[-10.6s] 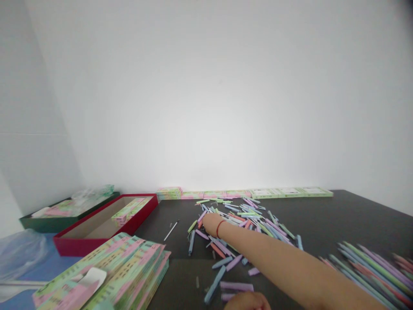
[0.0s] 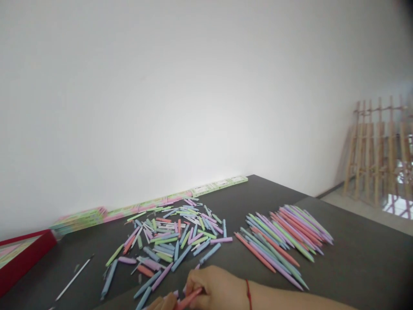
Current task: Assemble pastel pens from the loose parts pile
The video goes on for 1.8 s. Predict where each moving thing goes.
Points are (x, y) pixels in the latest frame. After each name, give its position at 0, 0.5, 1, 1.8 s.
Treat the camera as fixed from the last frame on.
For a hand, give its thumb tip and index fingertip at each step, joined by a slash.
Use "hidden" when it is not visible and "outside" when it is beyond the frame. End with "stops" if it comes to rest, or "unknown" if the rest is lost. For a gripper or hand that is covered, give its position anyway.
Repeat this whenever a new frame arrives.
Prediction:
pink pen body with white refill: (177, 307) outside outside outside
pink pen barrel: (190, 299) (184, 309) (186, 309) (188, 305)
right hand: outside/(188, 304) (189, 307)/outside (193, 302)/outside outside

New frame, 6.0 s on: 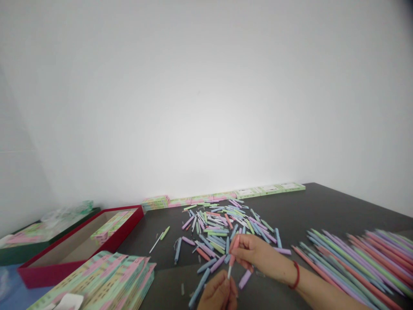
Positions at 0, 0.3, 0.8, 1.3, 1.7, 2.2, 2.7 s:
pink pen body with white refill: hidden (227, 286) (225, 285) (230, 298) (233, 302) stops
pink pen barrel: (234, 251) (232, 264) (231, 266) (241, 292) (246, 300) stops
right hand: (230, 251)/(233, 258) (231, 271)/(230, 274) (227, 274)/(229, 277) (238, 293)/(246, 302) (248, 294)/(254, 305) (248, 295)/outside (251, 306)/outside

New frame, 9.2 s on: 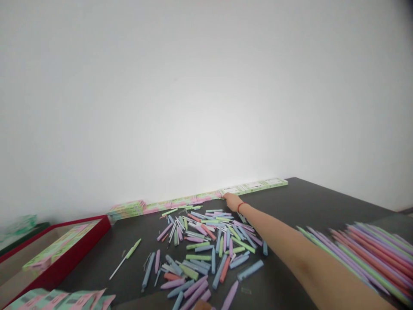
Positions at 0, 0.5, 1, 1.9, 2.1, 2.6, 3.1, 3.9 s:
purple pen barrel: hidden hidden hidden (200, 307) (198, 307) (193, 309) outside outside
right hand: (222, 205)/(221, 200) (224, 205)/(224, 202) (220, 251)/(219, 258) outside/(218, 307) outside outside outside (229, 304)/outside

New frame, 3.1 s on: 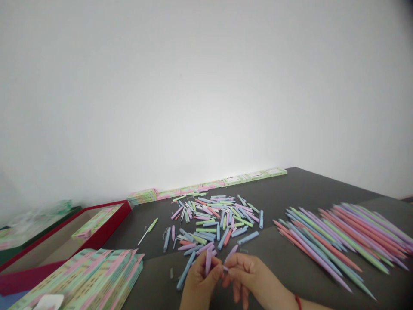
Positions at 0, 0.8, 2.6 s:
purple pen barrel: (208, 261) (222, 273) (213, 272)
small purple pen plunger: (225, 269) (229, 259) hidden
left hand: (222, 263)/(218, 271) (224, 266)/(228, 276) (212, 255)/(219, 282)
right hand: (225, 273)/(224, 274) (230, 252)/(232, 261) (238, 256)/(231, 250)

